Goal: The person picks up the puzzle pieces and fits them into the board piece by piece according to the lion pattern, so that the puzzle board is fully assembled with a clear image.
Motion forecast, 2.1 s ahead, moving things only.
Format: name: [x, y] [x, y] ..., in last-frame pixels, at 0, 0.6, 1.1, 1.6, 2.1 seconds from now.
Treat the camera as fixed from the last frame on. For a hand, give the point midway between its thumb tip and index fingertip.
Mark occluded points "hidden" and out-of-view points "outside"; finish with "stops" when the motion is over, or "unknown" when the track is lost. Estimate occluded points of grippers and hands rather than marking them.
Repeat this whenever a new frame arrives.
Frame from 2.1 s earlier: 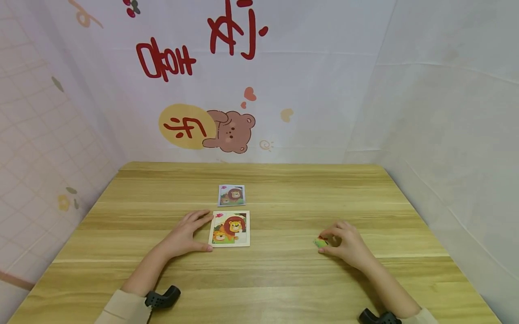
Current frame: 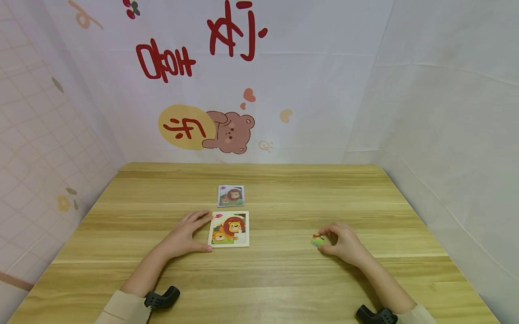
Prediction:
small green jigsaw puzzle piece: [317, 239] [298, 235] [274, 234] [254, 235] [243, 235]
right hand: [319, 244] [300, 238] [275, 236] [254, 237] [243, 238]

